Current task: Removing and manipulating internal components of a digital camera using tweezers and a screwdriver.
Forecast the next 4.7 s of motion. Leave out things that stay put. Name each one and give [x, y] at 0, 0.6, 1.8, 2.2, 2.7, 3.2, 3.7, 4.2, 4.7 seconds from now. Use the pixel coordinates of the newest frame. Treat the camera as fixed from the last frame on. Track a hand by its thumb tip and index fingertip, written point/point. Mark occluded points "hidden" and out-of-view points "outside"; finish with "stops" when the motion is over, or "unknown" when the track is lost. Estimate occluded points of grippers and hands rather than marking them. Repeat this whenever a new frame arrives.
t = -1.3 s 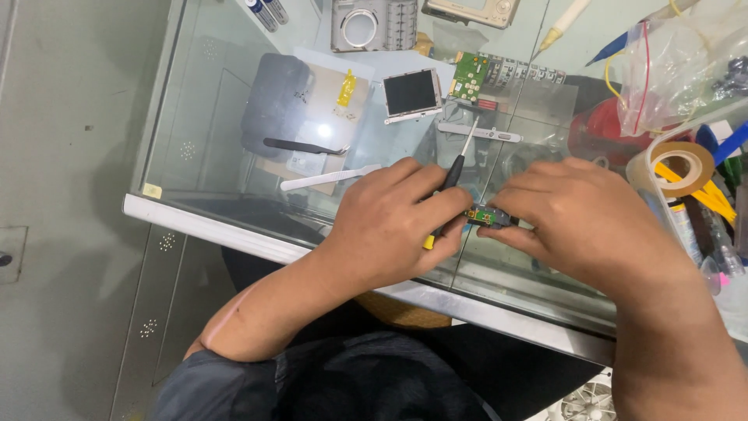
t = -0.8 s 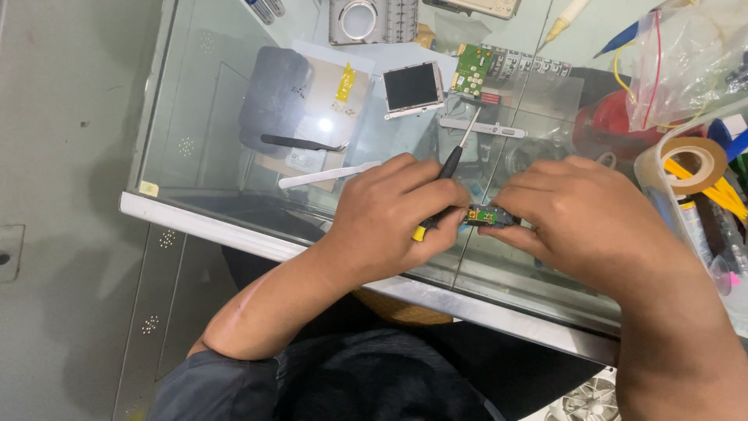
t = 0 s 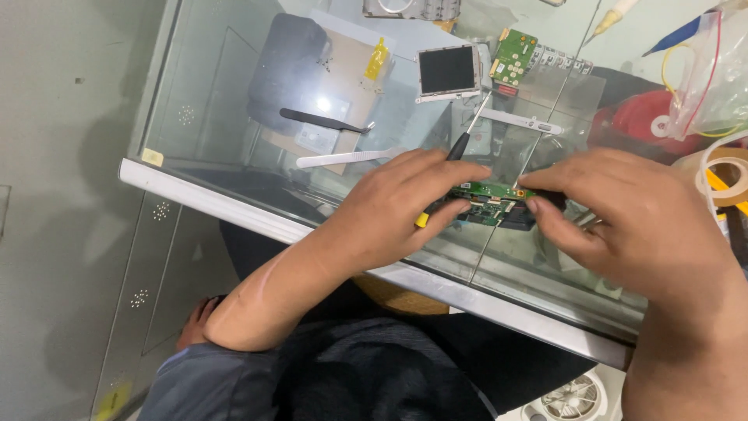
black screwdriver with yellow cap: [455, 154] [452, 157] [454, 163] [455, 164] [512, 167] [465, 61] [450, 37] stops
opened digital camera body with green circuit board: [497, 205] [493, 211] [497, 206] [495, 206] [521, 249] [582, 130] [528, 144] [518, 139] [518, 141]
left hand: [468, 208]/[484, 174] [466, 205]/[483, 175] [465, 208]/[482, 185] [456, 200]/[476, 192] [479, 207]/[513, 229] [475, 100]/[512, 73] [480, 98]/[482, 89] [474, 87]/[470, 86] [472, 86]/[472, 87]
right hand: [534, 200]/[528, 183] [534, 191]/[530, 189] [530, 202]/[530, 191] [508, 238]/[518, 207] [533, 200]/[502, 126] [611, 166]/[649, 121] [532, 206]/[584, 137] [532, 206]/[578, 147] [535, 209]/[581, 146]

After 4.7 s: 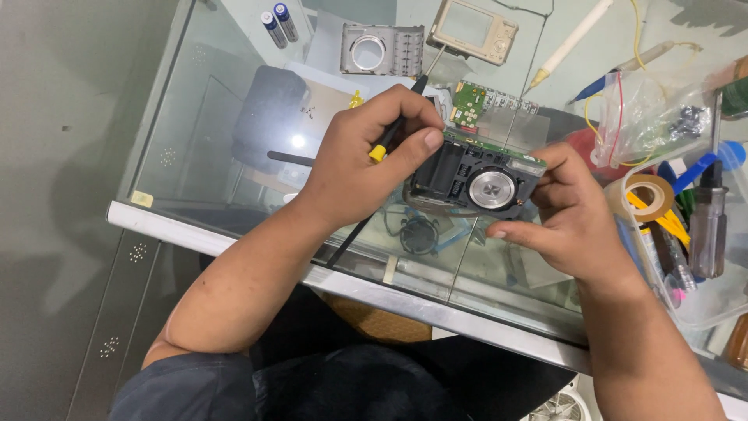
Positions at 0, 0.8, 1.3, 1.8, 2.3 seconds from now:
black screwdriver with yellow cap: [410, 98] [411, 101] [413, 102] [424, 105] [425, 106]
left hand: [434, 134]/[434, 135] [437, 151]/[434, 145] [433, 144]/[452, 128] [439, 153]/[463, 136] [438, 153]/[461, 141]
right hand: [496, 231]/[527, 177] [495, 219]/[526, 172] [500, 224]/[530, 175] [501, 208]/[536, 175] [504, 201]/[528, 183]

